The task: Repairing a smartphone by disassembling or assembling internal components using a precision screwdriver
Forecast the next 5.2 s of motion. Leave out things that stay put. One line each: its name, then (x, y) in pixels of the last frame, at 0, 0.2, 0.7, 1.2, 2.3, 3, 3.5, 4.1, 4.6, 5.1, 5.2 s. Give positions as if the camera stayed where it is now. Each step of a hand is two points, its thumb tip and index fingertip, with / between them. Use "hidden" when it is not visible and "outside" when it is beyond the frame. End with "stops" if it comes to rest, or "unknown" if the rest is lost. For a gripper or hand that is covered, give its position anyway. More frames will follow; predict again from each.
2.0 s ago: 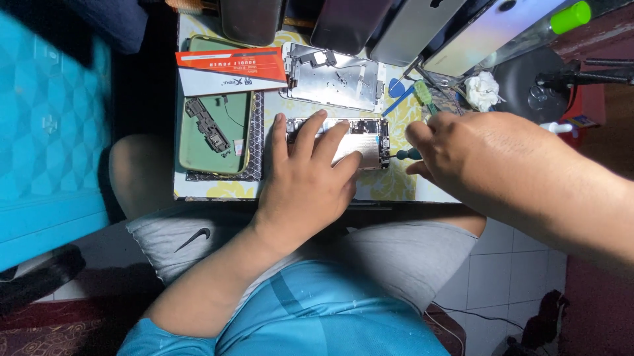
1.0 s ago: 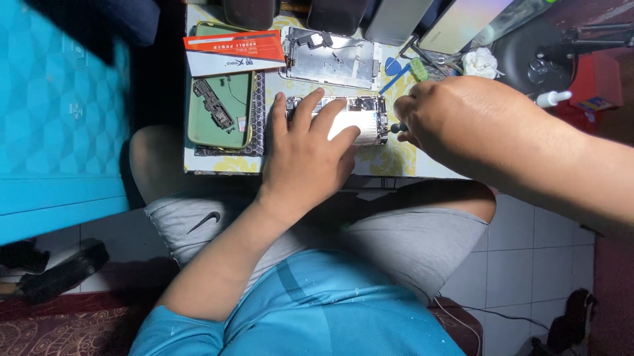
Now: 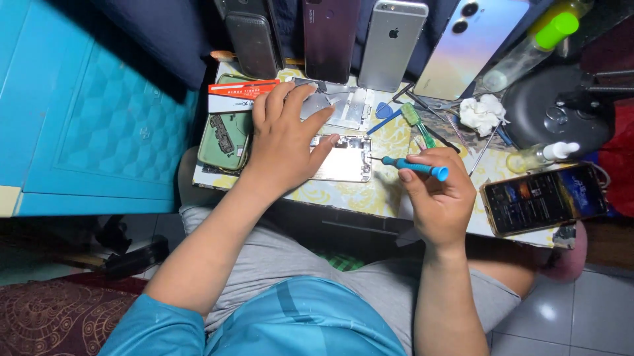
blue precision screwdriver: (409, 165) (409, 164) (424, 161) (428, 162) (430, 161) (433, 160) (449, 151) (444, 154) (444, 155) (435, 155) (425, 157)
left hand: (337, 136)/(329, 111) (342, 135)/(331, 113) (323, 126)/(328, 106) (317, 121)/(329, 97) (319, 124)/(329, 109) (332, 118)/(326, 104) (316, 110)/(316, 105) (324, 127)/(331, 107) (330, 111)/(329, 109) (359, 152)/(353, 155) (359, 156)/(354, 158)
right hand: (403, 165)/(411, 157) (402, 165)/(409, 156) (421, 162)/(426, 154) (425, 168)/(433, 155) (427, 166)/(437, 152) (432, 166)/(441, 152) (462, 154)/(462, 141) (456, 157)/(457, 142) (456, 158)/(456, 143) (414, 153)/(503, 146) (402, 159)/(469, 150)

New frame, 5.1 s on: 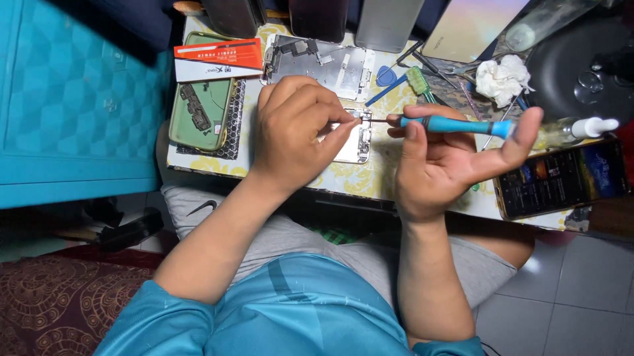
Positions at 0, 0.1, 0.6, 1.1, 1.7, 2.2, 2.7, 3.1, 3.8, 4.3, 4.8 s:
blue precision screwdriver: (443, 125) (431, 127) (420, 128) (422, 128) (423, 126) (426, 123) (449, 115) (438, 128) (412, 133) (387, 130) (366, 141)
left hand: (352, 121)/(345, 125) (352, 125)/(346, 128) (344, 124)/(339, 128) (346, 125)/(339, 128) (346, 128)/(342, 128) (349, 128)/(343, 129) (347, 144)/(333, 139) (355, 181)/(341, 151) (353, 181)/(342, 152) (352, 182)/(337, 153) (346, 183)/(347, 150)
right hand: (417, 121)/(529, 117) (403, 129)/(486, 122) (399, 130)/(474, 117) (400, 129)/(473, 117) (407, 127)/(480, 115) (412, 123)/(495, 107) (440, 115)/(522, 92) (422, 135)/(491, 106) (396, 138)/(443, 111) (398, 134)/(402, 108) (367, 138)/(406, 132)

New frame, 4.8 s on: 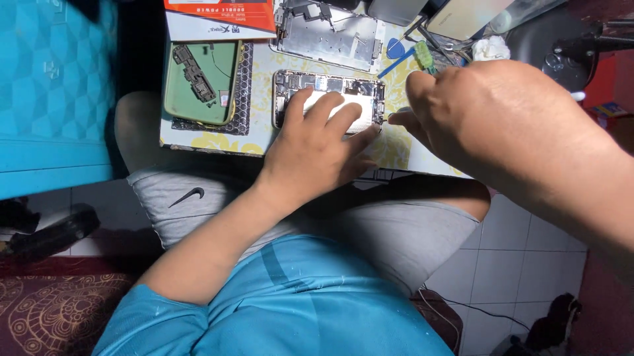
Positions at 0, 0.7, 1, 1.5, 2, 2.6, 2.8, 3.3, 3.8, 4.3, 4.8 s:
blue precision screwdriver: (404, 114) (405, 109) (406, 107) (409, 110) (411, 108) (418, 109) (416, 111) (410, 116) (410, 113) (405, 115) (405, 117)
left hand: (372, 158)/(373, 124) (366, 172)/(373, 124) (367, 174)/(372, 125) (368, 171)/(370, 124) (368, 171)/(369, 125) (364, 171)/(366, 127) (365, 171)/(370, 125) (367, 173)/(373, 124) (364, 171)/(372, 124) (354, 165)/(376, 123) (354, 149)/(373, 122)
right hand: (405, 111)/(447, 104) (414, 107)/(431, 77) (419, 105)/(441, 77) (401, 108)/(448, 95) (419, 117)/(444, 82) (420, 116)/(454, 84) (418, 117)/(455, 89) (418, 105)/(470, 126) (424, 112)/(463, 108) (443, 108)/(431, 95) (426, 120)/(440, 104)

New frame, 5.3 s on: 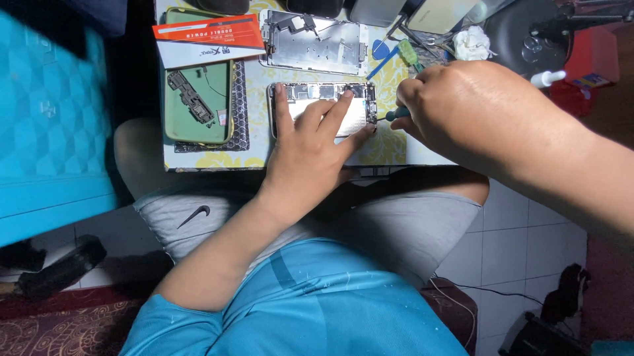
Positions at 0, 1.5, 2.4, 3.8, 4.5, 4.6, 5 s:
blue precision screwdriver: (399, 113) (432, 100) (460, 82) (466, 88) (463, 87) stops
left hand: (354, 165)/(368, 124) (376, 183)/(379, 119) (344, 70)/(335, 47) (366, 79)/(365, 48) (362, 54)/(363, 42) (366, 51)/(364, 45) (390, 86)/(388, 85)
right hand: (405, 117)/(423, 101) (419, 105)/(434, 92) (468, 83)/(509, 53) (463, 95)/(508, 60) (468, 87)/(513, 61) (460, 86)/(513, 63) (443, 91)/(520, 74)

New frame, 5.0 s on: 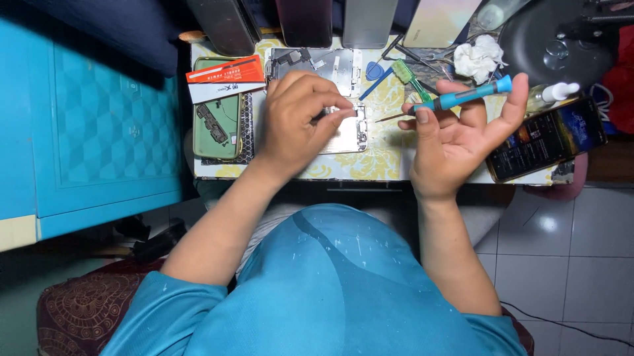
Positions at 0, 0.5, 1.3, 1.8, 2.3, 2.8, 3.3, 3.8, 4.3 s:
blue precision screwdriver: (448, 101) (433, 119) (422, 127) (418, 126) (419, 120) (419, 116) (420, 120) stops
left hand: (351, 111)/(347, 111) (352, 134)/(344, 127) (347, 134)/(340, 128) (345, 134)/(339, 129) (347, 138)/(339, 124) (345, 136)/(340, 129) (345, 135)/(341, 129) (348, 137)/(342, 129) (350, 139)/(341, 120)
right hand: (425, 109)/(522, 87) (414, 122)/(503, 106) (401, 126)/(483, 121) (397, 127)/(481, 121) (401, 122)/(482, 113) (401, 120)/(483, 104) (401, 121)/(484, 109) (400, 123)/(481, 111) (404, 122)/(487, 110)

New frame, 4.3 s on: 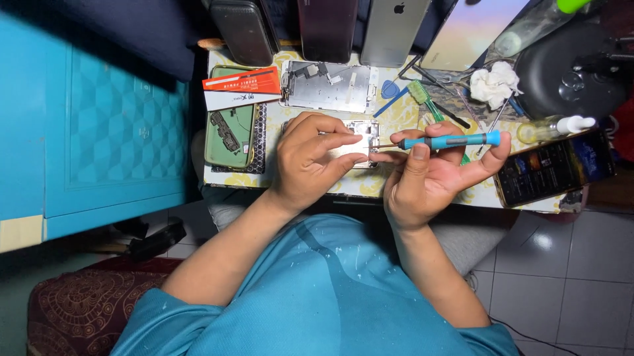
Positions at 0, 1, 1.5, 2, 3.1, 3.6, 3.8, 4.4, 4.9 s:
blue precision screwdriver: (440, 142) (422, 124) (432, 122) (424, 123) (410, 123) (393, 132) stops
left hand: (365, 158)/(358, 140) (370, 169)/(371, 140) (363, 166)/(369, 128) stops
right hand: (419, 144)/(503, 138) (407, 130)/(465, 109) (418, 127)/(472, 110) (408, 131)/(457, 115) (407, 124)/(417, 103) (395, 129)/(422, 117) (395, 128)/(427, 112) (394, 133)/(418, 122) (415, 126)/(422, 126)

